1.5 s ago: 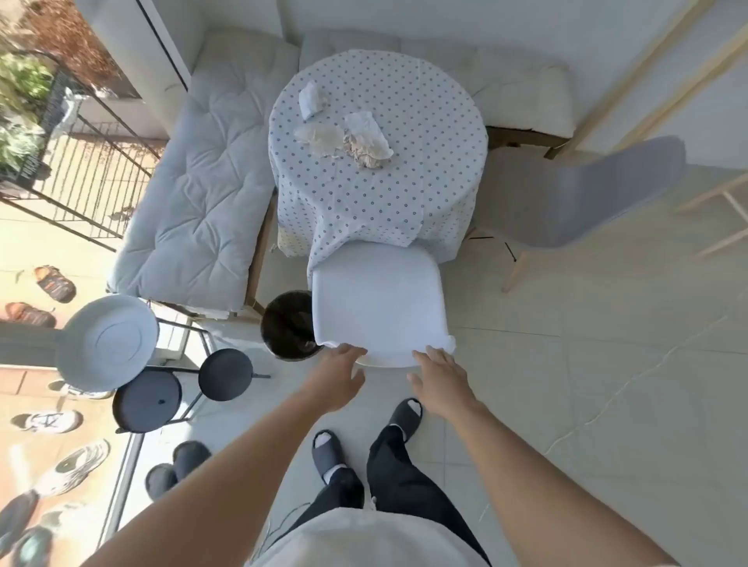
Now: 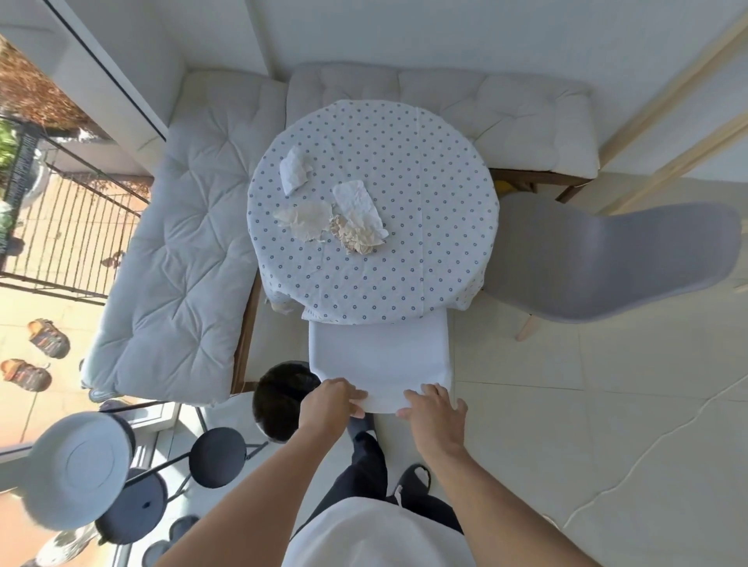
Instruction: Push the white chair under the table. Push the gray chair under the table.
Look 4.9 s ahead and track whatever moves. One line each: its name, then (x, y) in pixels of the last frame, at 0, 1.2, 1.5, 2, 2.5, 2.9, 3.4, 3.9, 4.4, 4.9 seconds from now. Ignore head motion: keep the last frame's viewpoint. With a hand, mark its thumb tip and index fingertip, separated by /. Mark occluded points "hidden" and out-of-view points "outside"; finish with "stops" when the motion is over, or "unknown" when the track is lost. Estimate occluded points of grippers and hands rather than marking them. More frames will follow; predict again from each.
white chair: (380, 365) (481, 325) stops
gray chair: (596, 260) (596, 260) (596, 260) (596, 260) (596, 260) (596, 260) (596, 260) (599, 241) (605, 243) (606, 239)
left hand: (346, 400)/(357, 391) (583, 390)/(558, 367) (712, 412)/(664, 405) outside outside outside/(744, 257) (745, 219)/(717, 224) outside/(740, 238) outside/(728, 257) (732, 260)/(722, 256)
right hand: (405, 408)/(406, 403) (671, 423)/(663, 408) outside outside outside outside outside outside/(736, 225) outside/(729, 227) (739, 224)/(723, 224)

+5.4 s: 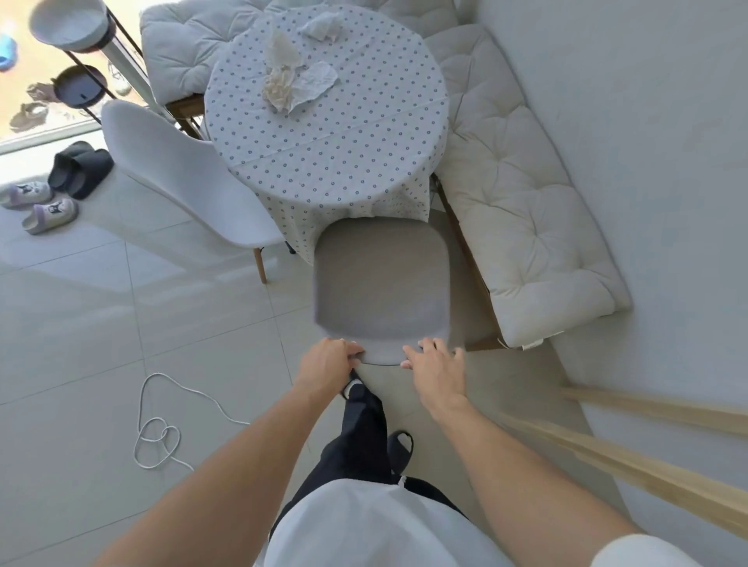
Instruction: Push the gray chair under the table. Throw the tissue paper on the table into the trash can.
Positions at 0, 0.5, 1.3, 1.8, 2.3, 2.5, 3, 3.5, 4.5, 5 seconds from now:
gray chair: (382, 290) (387, 269) (405, 276) (411, 249) (407, 225) (406, 220) (384, 221) stops
left hand: (352, 358)/(360, 352) (373, 321)/(376, 313) (390, 339)/(393, 333) (385, 299)/(404, 282) (378, 260)/(398, 248) (383, 253)/(390, 246) (370, 206)/(363, 203) (227, 188)/(223, 178) outside outside
right hand: (409, 358)/(411, 351) (433, 320)/(433, 309) (456, 337)/(462, 324) (464, 298)/(462, 278) (456, 251)/(451, 242) (447, 241)/(447, 234) (451, 198)/(453, 192) (361, 154)/(366, 139) (109, 109)/(131, 94) (136, 64)/(159, 59)

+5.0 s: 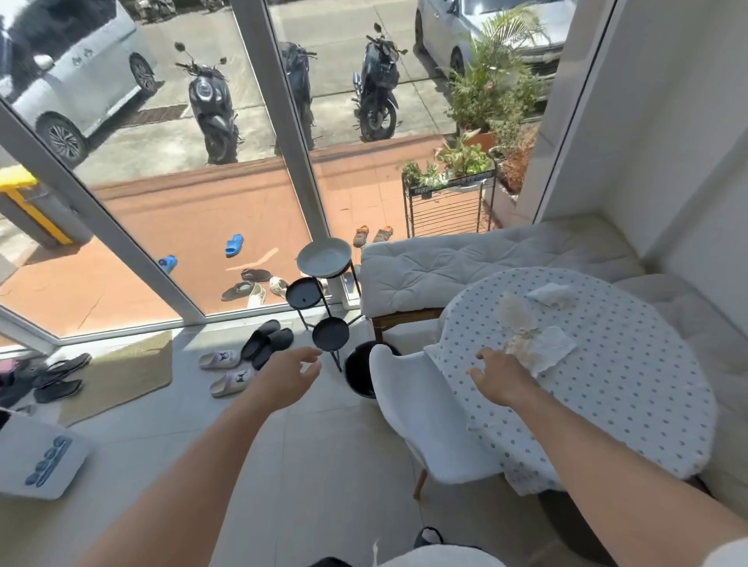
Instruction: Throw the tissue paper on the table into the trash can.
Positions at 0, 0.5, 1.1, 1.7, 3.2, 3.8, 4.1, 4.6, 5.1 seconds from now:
flat beige tissue: (515, 312) (515, 312) (515, 312) (515, 312) (504, 297) (419, 285) (387, 300) (367, 321) (368, 360)
flat white tissue: (549, 348) (549, 348) (549, 348) (549, 348) (554, 348) (453, 317) (402, 324) (374, 348) (378, 380)
left hand: (318, 363)/(321, 355) (352, 288)/(359, 287) (388, 258)/(396, 262) (444, 262)/(452, 267) (493, 268)/(490, 270) (390, 244)/(389, 246) (358, 256)/(357, 259) (348, 277)/(346, 281) (358, 321)/(355, 324)
right hand: (473, 368)/(480, 355) (484, 347)/(497, 346) (470, 342)/(489, 346) (517, 337)/(530, 350) (556, 325)/(555, 322) (421, 288)/(423, 287) (380, 289)/(380, 289) (361, 310)/(360, 309) (372, 347)/(371, 346)

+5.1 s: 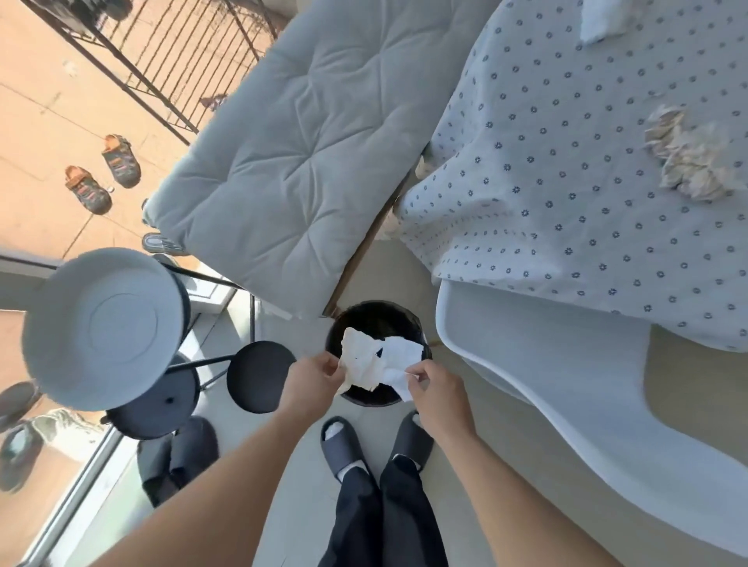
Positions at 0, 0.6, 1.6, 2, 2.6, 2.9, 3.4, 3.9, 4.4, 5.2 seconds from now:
flat beige tissue: (360, 358) (384, 336) stops
flat white tissue: (400, 364) (370, 362) stops
folded white tissue: (608, 16) (608, 16) (608, 16) (608, 16) (608, 16) (608, 16) (589, 28) (567, 56) (553, 79) (354, 272)
crumpled off-white tissue: (705, 158) (705, 158) (705, 158) (705, 158) (705, 158) (705, 158) (689, 148) (742, 119) outside (497, 319)
left hand: (341, 365)/(340, 374) (363, 376)/(346, 358) (333, 441)/(327, 403) (377, 428)/(378, 375) (665, 52)/(636, 60) (676, 1)/(670, 10) outside outside/(628, 2) outside (304, 273)/(316, 269)
right hand: (414, 376)/(408, 375) (406, 375)/(406, 364) (440, 462)/(442, 429) (699, 447)/(667, 395) outside outside (712, 169)/(701, 153) outside outside (534, 344)/(519, 341)

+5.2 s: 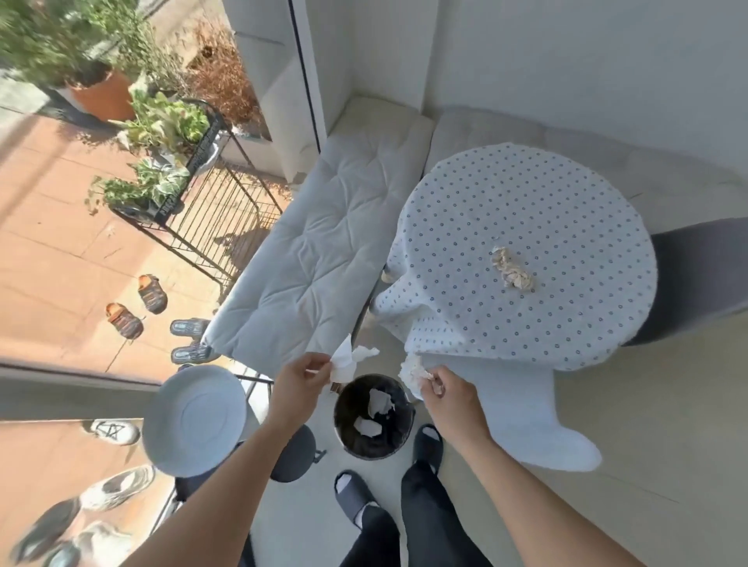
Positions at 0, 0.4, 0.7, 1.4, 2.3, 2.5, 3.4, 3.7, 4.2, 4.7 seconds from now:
folded white tissue: (348, 359) (352, 418) (363, 433) (367, 429) stops
crumpled off-white tissue: (414, 373) (388, 418) (388, 426) hidden hidden hidden hidden hidden hidden hidden
crumpled stained tissue wad: (518, 278) (518, 278) (518, 278) (518, 278) (518, 278) (518, 278) (518, 278) (516, 286) (543, 289) (535, 293)
small crumpled beige tissue: (503, 258) (503, 258) (503, 258) (503, 258) (503, 258) (503, 258) (503, 258) (502, 261) (497, 265) (478, 280)
left hand: (330, 366)/(335, 364) (323, 414)/(328, 414) (339, 424)/(343, 426) (361, 437)/(358, 434) (365, 444)/(369, 441) (372, 421)/(380, 419) (496, 254)/(494, 240) (500, 256)/(510, 239) (510, 265)/(509, 245) (489, 281)/(490, 274)
right hand: (426, 380)/(423, 381) (402, 426)/(403, 436) (398, 432)/(402, 439) (393, 430)/(393, 425) (413, 426)/(411, 418) (464, 410)/(461, 402) (532, 286)/(540, 272) (522, 291)/(524, 277) (547, 289)/(553, 282) (538, 296)/(544, 287)

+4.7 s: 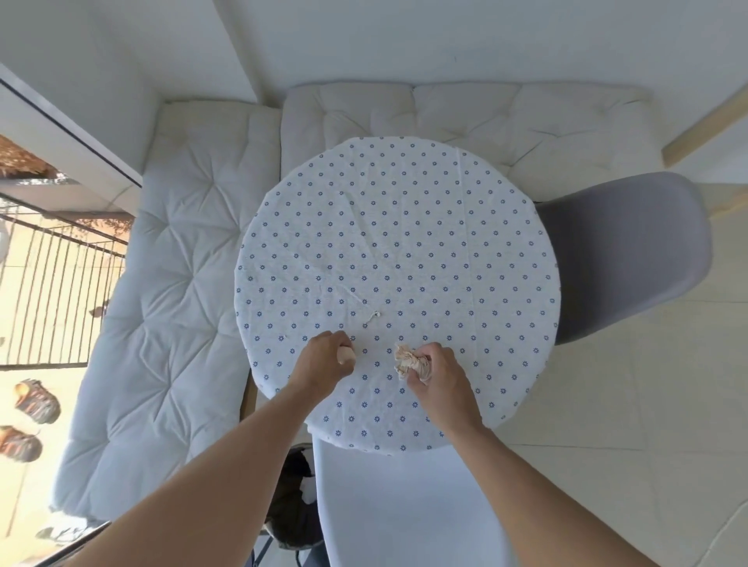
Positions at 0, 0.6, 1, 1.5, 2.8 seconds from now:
crumpled stained tissue wad: (411, 362) (421, 355) (433, 347) (426, 352) outside
small crumpled beige tissue: (346, 353) (371, 328) (382, 325) (374, 341) outside
left hand: (350, 363)/(350, 352) (366, 334)/(366, 323) (385, 326)/(374, 310) (371, 344)/(364, 339) outside
right hand: (411, 374)/(418, 358) (418, 364)/(428, 350) (429, 354)/(440, 339) (424, 361)/(435, 345) outside

